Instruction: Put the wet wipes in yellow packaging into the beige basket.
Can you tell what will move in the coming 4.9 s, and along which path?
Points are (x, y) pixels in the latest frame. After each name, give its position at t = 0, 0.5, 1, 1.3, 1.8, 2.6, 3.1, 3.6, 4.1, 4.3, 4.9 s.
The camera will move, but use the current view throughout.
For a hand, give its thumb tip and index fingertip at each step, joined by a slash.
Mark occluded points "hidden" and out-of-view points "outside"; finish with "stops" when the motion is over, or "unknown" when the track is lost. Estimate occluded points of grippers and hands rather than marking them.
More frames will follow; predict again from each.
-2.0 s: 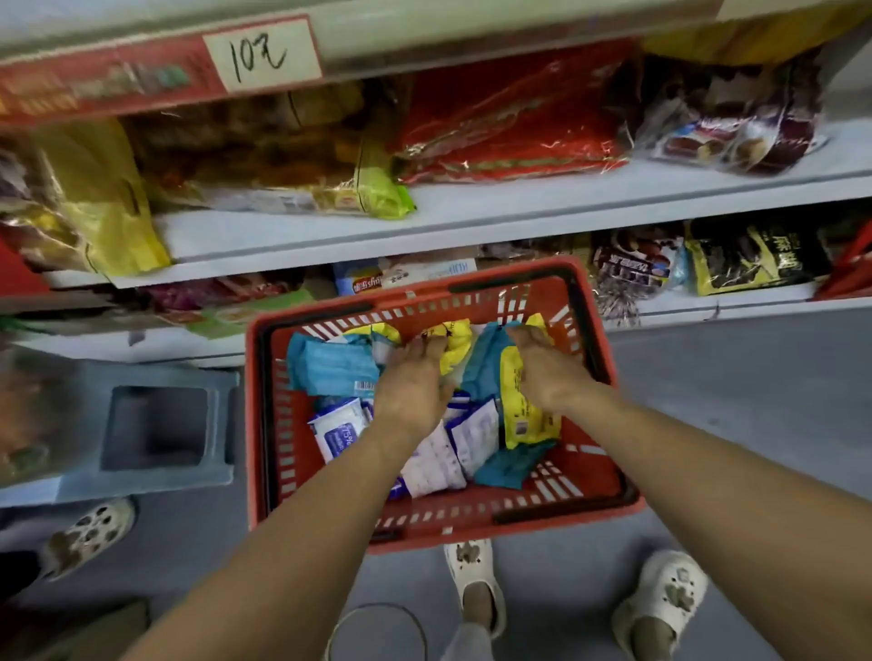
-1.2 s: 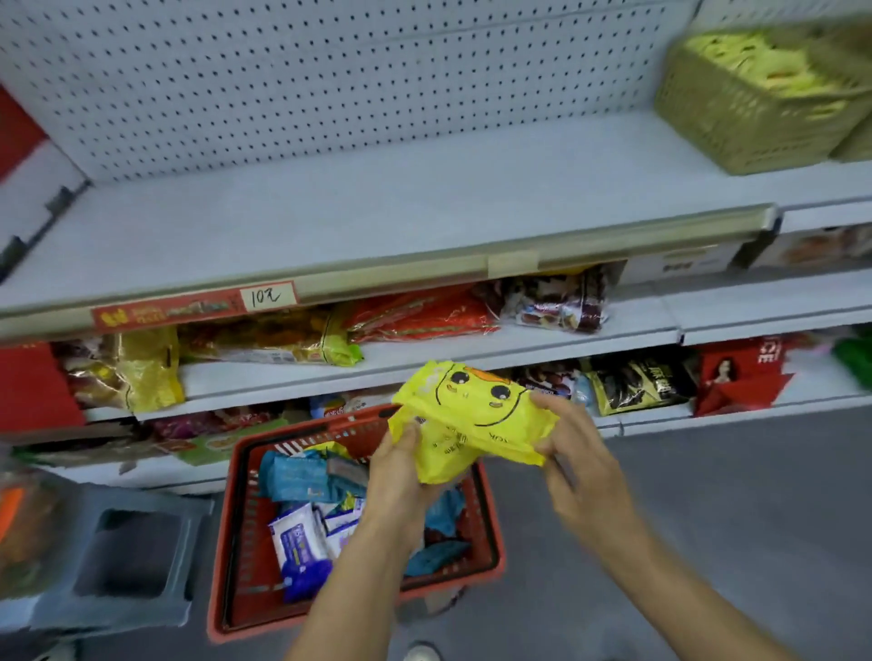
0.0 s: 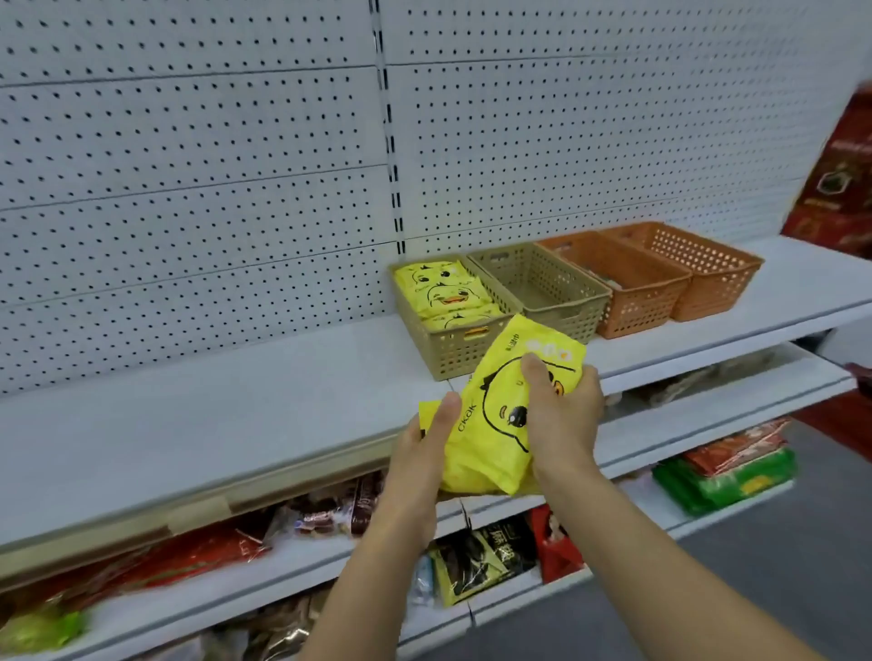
yellow duck wet wipes pack: (515, 402) (459, 296) (465, 300) (452, 315) (461, 314) stops
yellow duck wet wipes pack: (456, 463) (436, 337) (385, 302) (381, 292) (412, 287) (531, 250) (519, 264) (508, 285) (508, 289) (513, 287) (522, 289)
left hand: (460, 394)/(471, 400) (399, 285)/(404, 310) (336, 285)/(358, 287) (330, 277)/(351, 280) (364, 272)/(381, 274) (494, 217)/(488, 243) (505, 272)/(479, 258) (501, 273)/(476, 258) (506, 276)/(479, 261) (516, 288)/(490, 274) (508, 321)/(502, 319)
right hand: (532, 350)/(547, 362) (468, 273)/(467, 283) (471, 292)/(477, 290) (450, 309)/(443, 290) (446, 308)/(441, 245) (541, 243)/(531, 248) (515, 263)/(521, 255) (510, 304)/(496, 273) (519, 314)/(493, 282) (510, 317)/(505, 291) (522, 322)/(513, 312)

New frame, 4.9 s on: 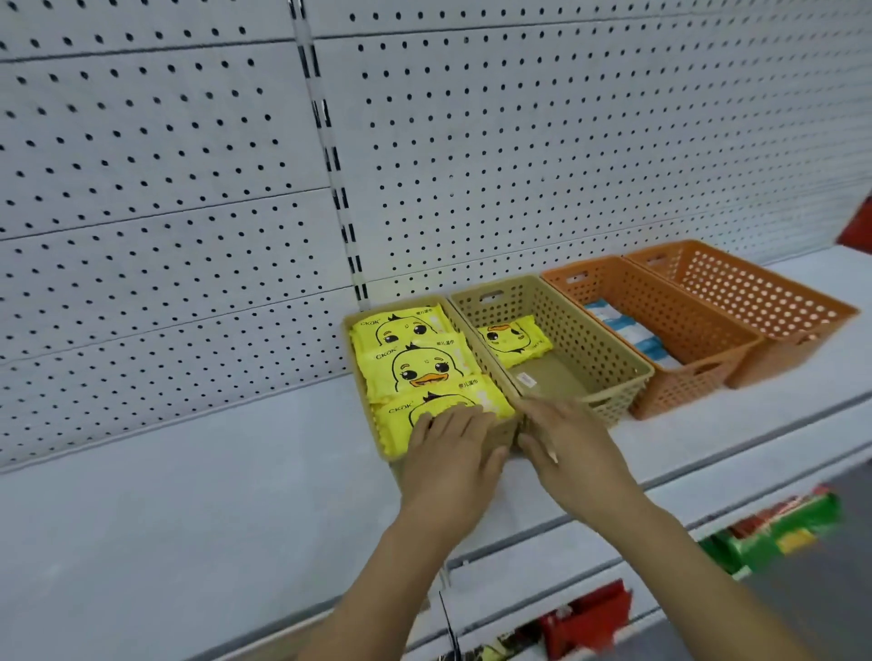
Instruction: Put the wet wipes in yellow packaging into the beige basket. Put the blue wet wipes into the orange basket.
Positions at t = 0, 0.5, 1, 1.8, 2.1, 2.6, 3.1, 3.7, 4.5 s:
blue wet wipes pack: hidden hidden outside outside outside outside outside outside (760, 302)
blue wet wipes pack: hidden hidden outside outside outside outside outside outside (603, 361)
left hand: (504, 446)/(495, 422) outside outside outside outside outside outside outside (600, 346)/(585, 336)
right hand: (525, 438)/(511, 414) outside outside outside outside outside outside outside (776, 299)/(774, 293)

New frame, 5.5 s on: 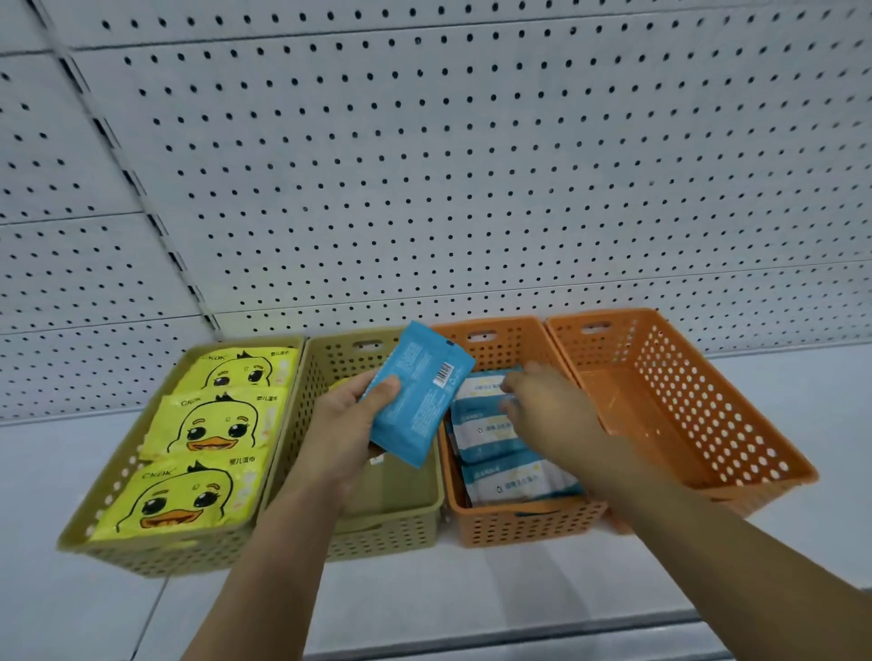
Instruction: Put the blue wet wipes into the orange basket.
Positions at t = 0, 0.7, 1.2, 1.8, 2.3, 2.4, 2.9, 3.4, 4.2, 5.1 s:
blue wet wipes pack: (416, 393) (501, 355) (488, 380) (490, 392) stops
left hand: (396, 380)/(407, 370) (463, 413)/(445, 368) (456, 411)/(434, 373) (378, 545)/(392, 480) outside outside outside outside outside outside
right hand: (505, 394)/(509, 395) (531, 347)/(522, 343) (479, 401)/(479, 389) (407, 535)/(415, 490) outside outside outside outside outside outside

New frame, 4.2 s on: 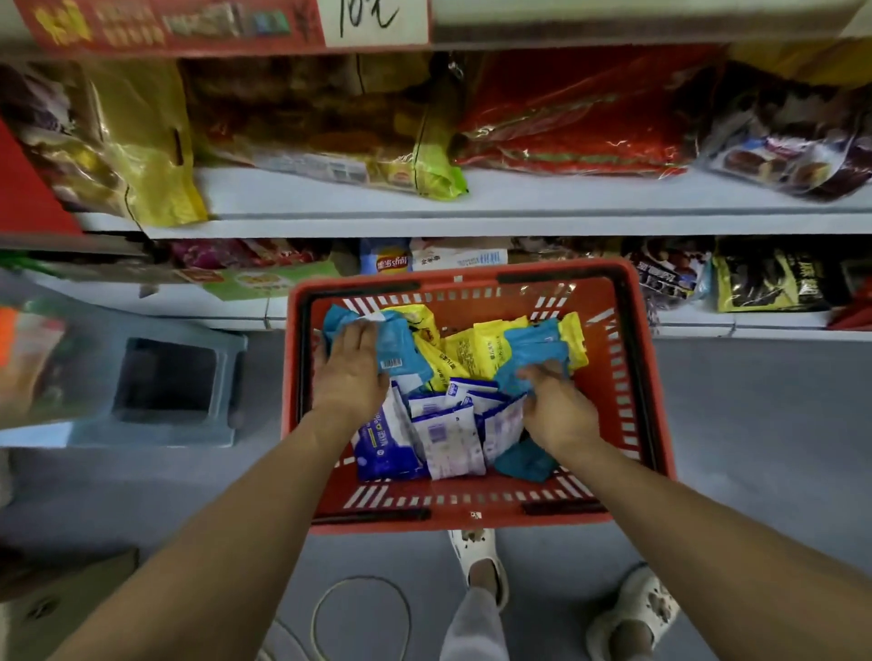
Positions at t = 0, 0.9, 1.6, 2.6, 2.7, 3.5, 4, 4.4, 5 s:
blue wet wipes pack: (534, 354) (690, 391) outside hidden hidden outside outside outside outside
blue wet wipes pack: (384, 346) (603, 429) outside hidden hidden outside hidden outside outside
left hand: (384, 368)/(371, 314) (591, 342)/(623, 362) unknown
right hand: (533, 398)/(519, 372) (790, 471)/(823, 442) unknown

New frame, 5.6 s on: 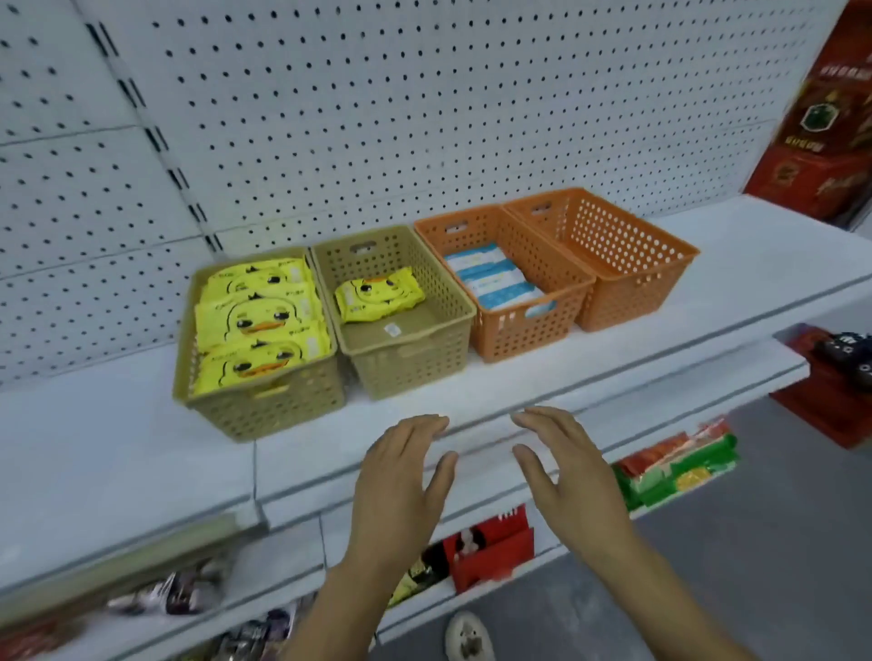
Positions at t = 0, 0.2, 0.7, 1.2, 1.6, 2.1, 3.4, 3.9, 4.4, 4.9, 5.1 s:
blue wet wipes pack: hidden hidden outside outside outside outside outside (461, 568) (554, 249) (485, 229) (470, 243)
blue wet wipes pack: hidden hidden outside outside outside outside outside (378, 620) (427, 292) (422, 233) (418, 235)
left hand: (454, 449)/(449, 418) (411, 600)/(404, 556) outside outside outside outside outside (391, 522)/(412, 537) (405, 242)/(425, 266) (402, 211)/(403, 217) (397, 219)/(398, 221)
right hand: (521, 446)/(510, 417) (490, 594)/(482, 560) outside outside outside outside outside (493, 570)/(491, 553) (574, 247)/(571, 249) (499, 228)/(498, 229) (490, 237)/(489, 238)

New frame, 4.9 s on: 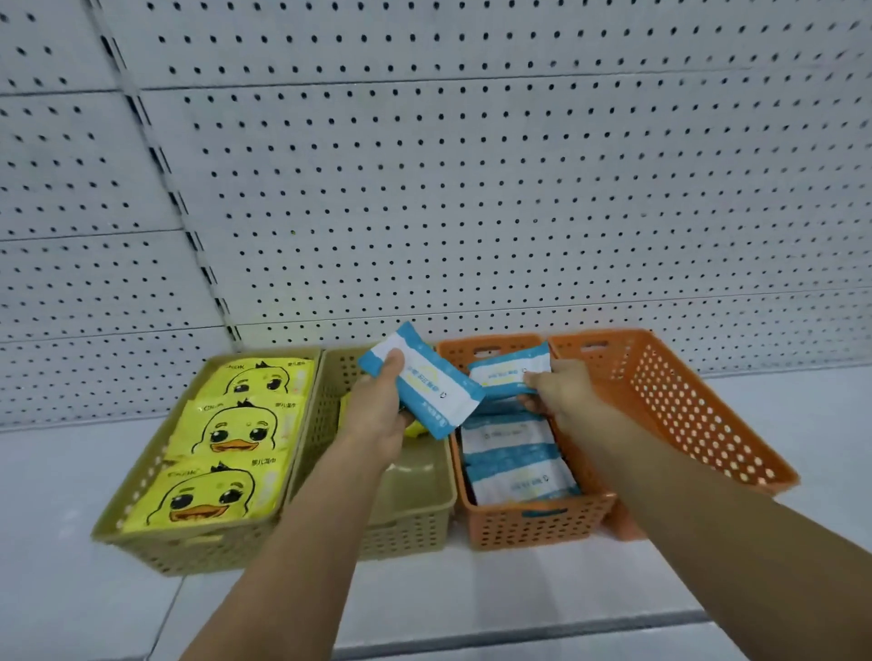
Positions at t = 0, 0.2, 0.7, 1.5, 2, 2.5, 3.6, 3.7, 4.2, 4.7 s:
blue wet wipes pack: (511, 372) (497, 377) (495, 381) (492, 389) (492, 389) (492, 389) hidden hidden hidden hidden
blue wet wipes pack: (421, 380) (421, 378) (441, 373) (498, 426) (508, 429) (508, 429) hidden hidden hidden hidden
left hand: (400, 355)/(406, 358) (398, 359)/(403, 358) (413, 349)/(431, 352) (474, 436)/(447, 411) (475, 436)/(447, 417) (413, 625)/(411, 548) outside outside outside outside
right hand: (525, 378)/(526, 376) (519, 378)/(520, 376) (465, 345)/(460, 353) (520, 432)/(494, 414) (505, 478)/(508, 473) (468, 621)/(468, 564) outside outside outside outside

